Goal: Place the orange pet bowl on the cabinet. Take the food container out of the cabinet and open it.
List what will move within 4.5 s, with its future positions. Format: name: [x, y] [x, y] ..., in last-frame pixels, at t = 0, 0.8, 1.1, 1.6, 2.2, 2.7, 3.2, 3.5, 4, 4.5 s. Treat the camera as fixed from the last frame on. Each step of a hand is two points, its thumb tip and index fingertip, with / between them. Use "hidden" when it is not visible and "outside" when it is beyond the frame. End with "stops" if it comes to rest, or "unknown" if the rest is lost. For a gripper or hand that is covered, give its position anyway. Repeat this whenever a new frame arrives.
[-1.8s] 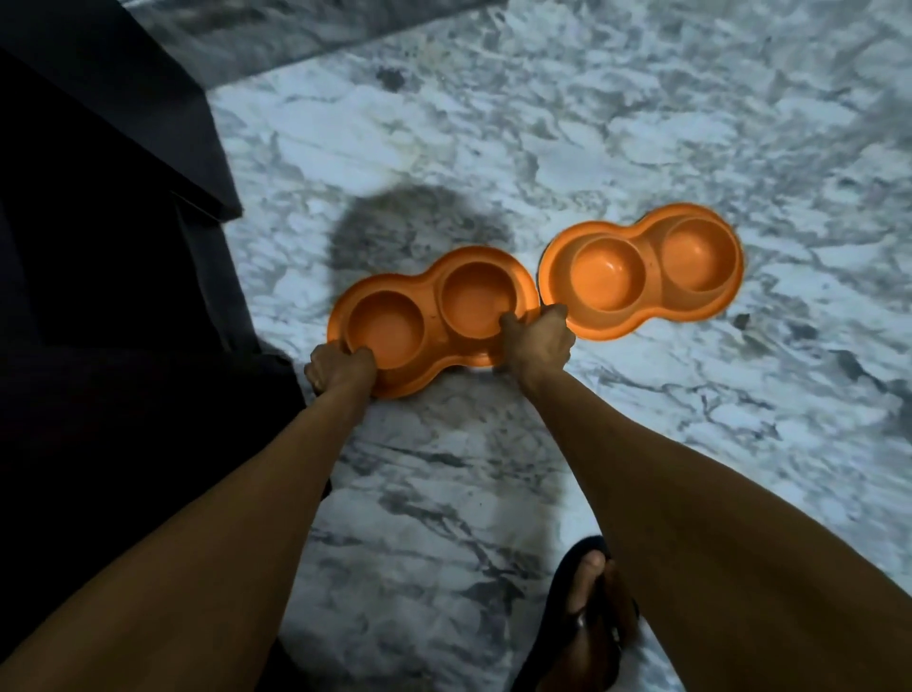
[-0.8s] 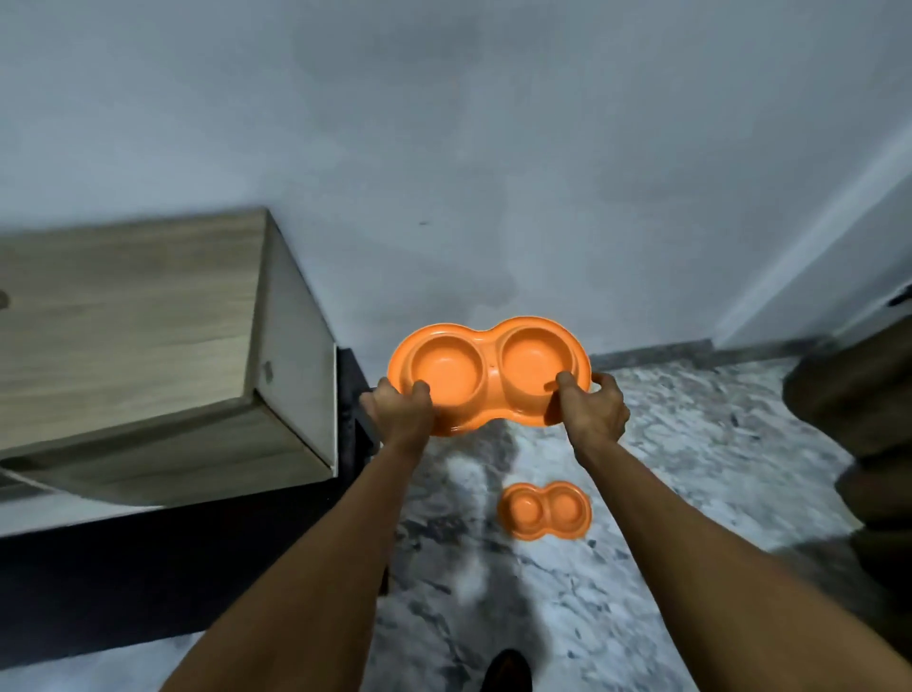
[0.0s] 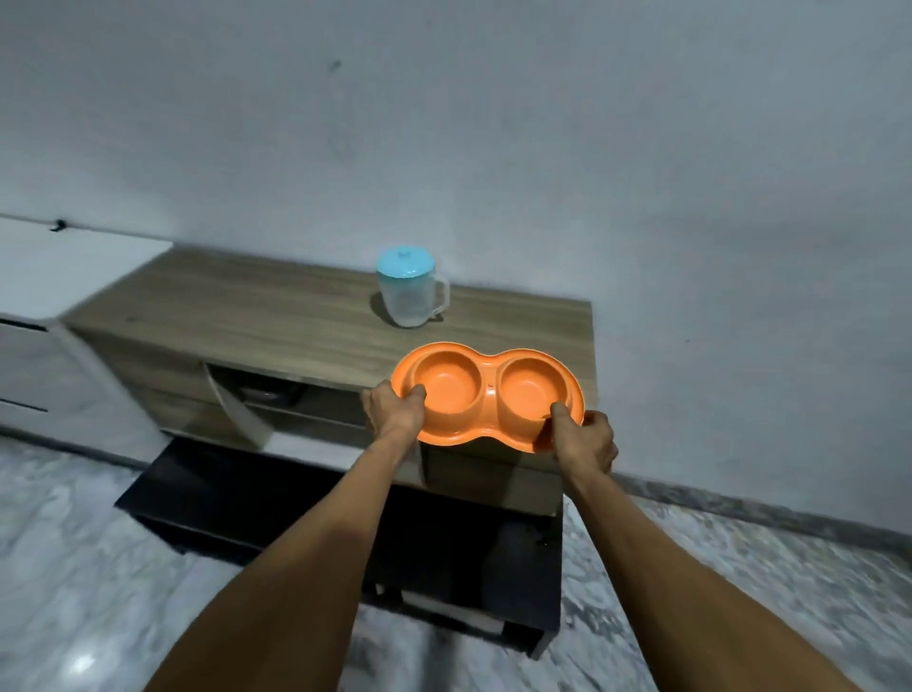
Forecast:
orange double pet bowl: [487, 395] [323, 330] [324, 325] [327, 325] stops
clear plastic food container: [265, 391] [265, 391] [265, 391] [265, 391] [265, 391] [265, 391] [265, 391] [265, 391] [268, 405] [189, 420]
clip-lock container lid with label: hidden hidden hidden hidden hidden hidden [275, 378] [275, 378] [275, 387] [198, 403]
left hand: [421, 385]/[408, 394] [268, 320]/[260, 337] [274, 311]/[269, 326] [283, 308]/[275, 326] [254, 308]/[245, 320] [157, 374]/[165, 382] [214, 393]/[222, 394] [244, 387]/[246, 389] [242, 390]/[244, 395] [159, 409]/[153, 421]
right hand: [561, 398]/[579, 411] [365, 319]/[390, 332] [359, 316]/[381, 330] [357, 317]/[376, 333] [347, 336]/[364, 354] [281, 401]/[288, 411] [284, 405]/[285, 412] [295, 391]/[304, 393] [289, 396]/[299, 397] [217, 409]/[233, 402]

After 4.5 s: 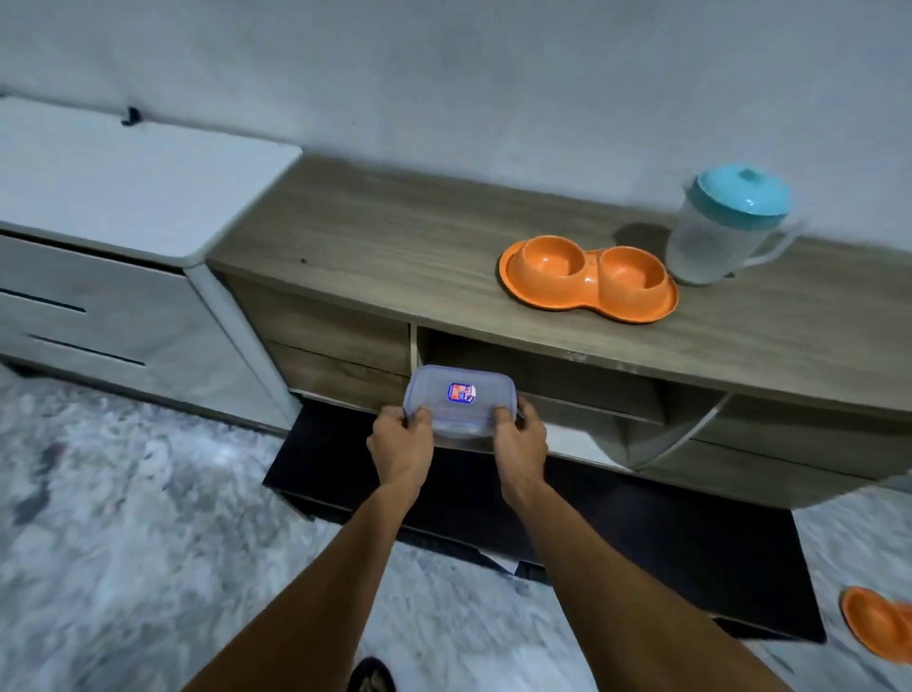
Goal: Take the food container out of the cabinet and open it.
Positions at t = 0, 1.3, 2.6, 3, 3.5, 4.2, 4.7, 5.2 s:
clear plastic food container: [460, 422] [432, 234] [439, 246] [437, 243] [440, 251] [435, 237] [432, 235] [439, 231]
clip-lock container lid with label: [460, 395] [437, 219] [445, 234] [440, 229] [443, 236] [441, 227] [440, 211] [455, 165]
left hand: [422, 408]/[419, 425] [403, 218]/[396, 230] [402, 181]/[399, 210] [411, 209]/[387, 230] [436, 231]/[415, 253] [431, 225]/[418, 233] [403, 206]/[414, 239] [400, 227]/[415, 256]
right hand: [497, 408]/[503, 394] [464, 221]/[475, 218] [498, 204]/[493, 225] [451, 179]/[459, 197] [433, 191]/[445, 211] [464, 185]/[481, 210] [470, 196]/[481, 198] [486, 163]/[491, 155]

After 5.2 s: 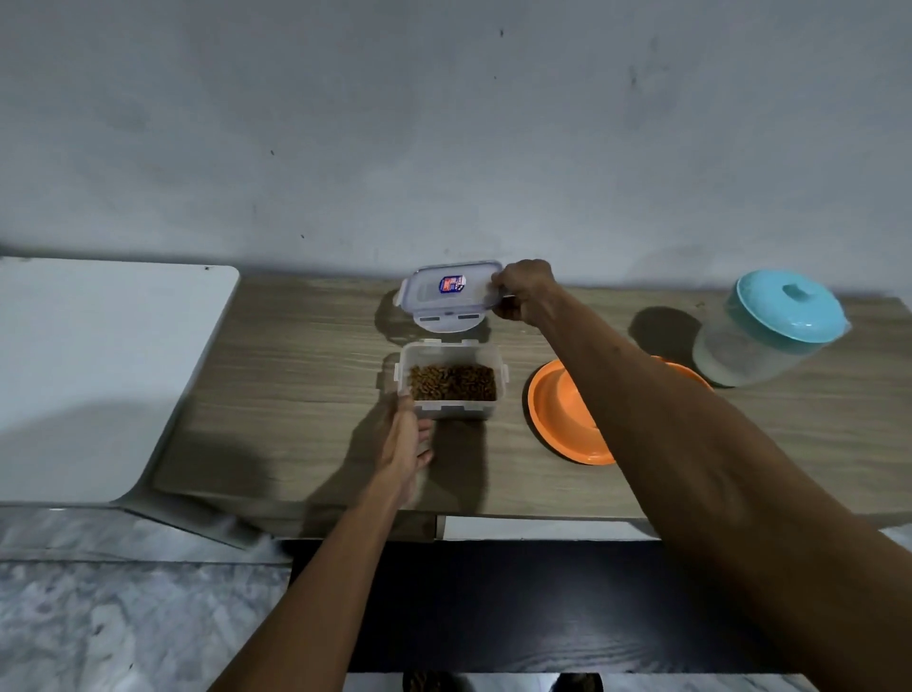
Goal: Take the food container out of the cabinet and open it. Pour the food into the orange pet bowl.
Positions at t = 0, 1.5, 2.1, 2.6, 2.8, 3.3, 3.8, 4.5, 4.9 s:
clear plastic food container: [450, 380] [474, 370] [683, 362] [673, 366] [670, 367] [675, 370] [679, 363] [639, 314] [584, 314]
clip-lock container lid with label: [450, 288] [461, 317] stops
left hand: [407, 392]/[423, 409] [406, 379]/[419, 399] [589, 446]/[551, 387] [577, 449]/[547, 391] [575, 449]/[547, 391] [574, 449]/[546, 391] [577, 449]/[545, 391] stops
right hand: [491, 287]/[497, 280] [521, 357]/[524, 361] [720, 358]/[735, 357] [679, 369]/[715, 364] [677, 374]/[711, 364] [672, 375]/[711, 364] [684, 367]/[723, 363] [679, 313]/[688, 318] [621, 303]/[622, 307]

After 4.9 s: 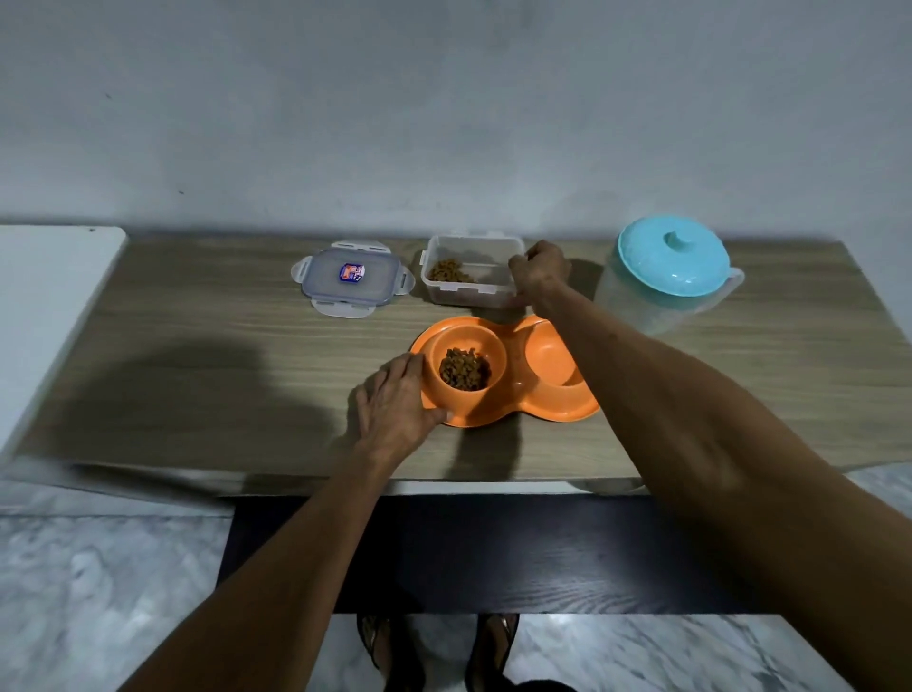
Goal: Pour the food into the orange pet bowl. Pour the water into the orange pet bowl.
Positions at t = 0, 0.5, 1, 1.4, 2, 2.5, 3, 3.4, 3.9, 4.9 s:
clear pitcher with blue lid: [663, 273] [663, 273] [663, 273] [663, 273] [668, 281] [677, 280] [665, 295] stops
left hand: [453, 412]/[418, 347] [457, 410]/[421, 342] [526, 392]/[496, 323] [564, 393]/[520, 328] stops
right hand: [513, 257]/[517, 261] [524, 260]/[526, 272] [663, 196]/[647, 211] [750, 239]/[727, 253] [714, 261]/[715, 278] [733, 225]/[743, 251] [699, 229]/[719, 257] [695, 235]/[711, 263] [698, 230]/[716, 259] [695, 229]/[717, 254]

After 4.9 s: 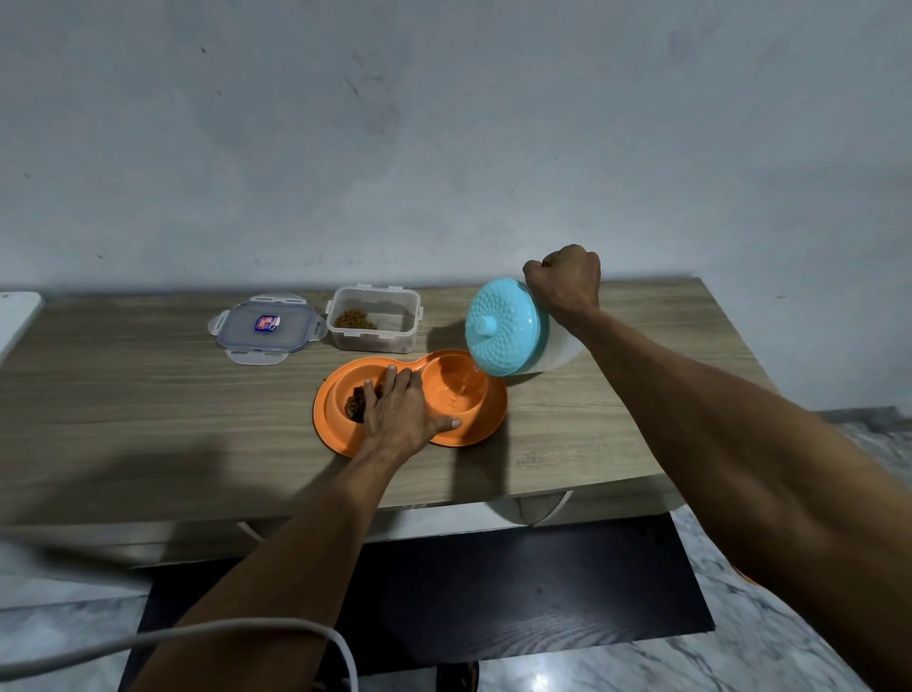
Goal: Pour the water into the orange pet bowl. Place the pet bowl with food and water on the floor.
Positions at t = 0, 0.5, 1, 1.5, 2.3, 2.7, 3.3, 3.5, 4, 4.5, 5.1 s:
orange double pet bowl: [410, 399] [410, 399] [410, 399] [410, 399] [410, 399] [410, 399] [410, 399] [410, 399] [409, 402] [442, 436] [759, 569]
left hand: [459, 418]/[416, 366] [459, 418]/[417, 365] [459, 418]/[416, 366] [459, 417]/[416, 365] [460, 419]/[416, 366] [459, 417]/[418, 367] [455, 409]/[405, 363] [403, 390]/[358, 366] [343, 401]/[314, 412] [376, 425]/[355, 437] [673, 525]/[622, 513]
right hand: [542, 270]/[556, 289] [543, 267]/[555, 286] [540, 266]/[555, 284] [538, 267]/[552, 285] [572, 281]/[578, 296] [570, 300]/[574, 306] [621, 324]/[594, 331] [576, 369]/[571, 375] [469, 390]/[496, 408] [518, 433]/[538, 456] [903, 629]/[901, 651]

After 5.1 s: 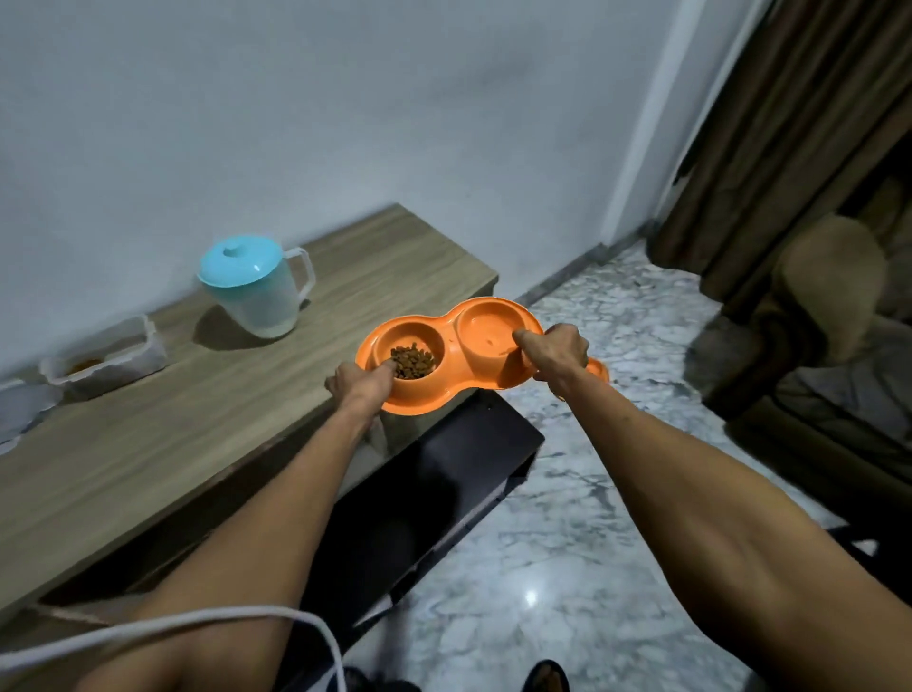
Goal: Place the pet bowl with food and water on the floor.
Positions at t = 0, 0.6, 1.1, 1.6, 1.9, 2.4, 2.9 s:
orange double pet bowl: [450, 352] [622, 295] [621, 239] [562, 264] [536, 321] [516, 377] [513, 387]
left hand: [391, 358]/[371, 375] [568, 298]/[545, 315] [577, 249]/[562, 268] [537, 279]/[539, 285] [514, 337]/[514, 341] [497, 391]/[498, 394] [497, 402]/[498, 404]
right hand: [512, 332]/[531, 348] [683, 277]/[694, 297] [666, 221]/[680, 235] [590, 253]/[597, 257] [557, 307]/[564, 309] [532, 366]/[539, 369] [530, 377]/[536, 380]

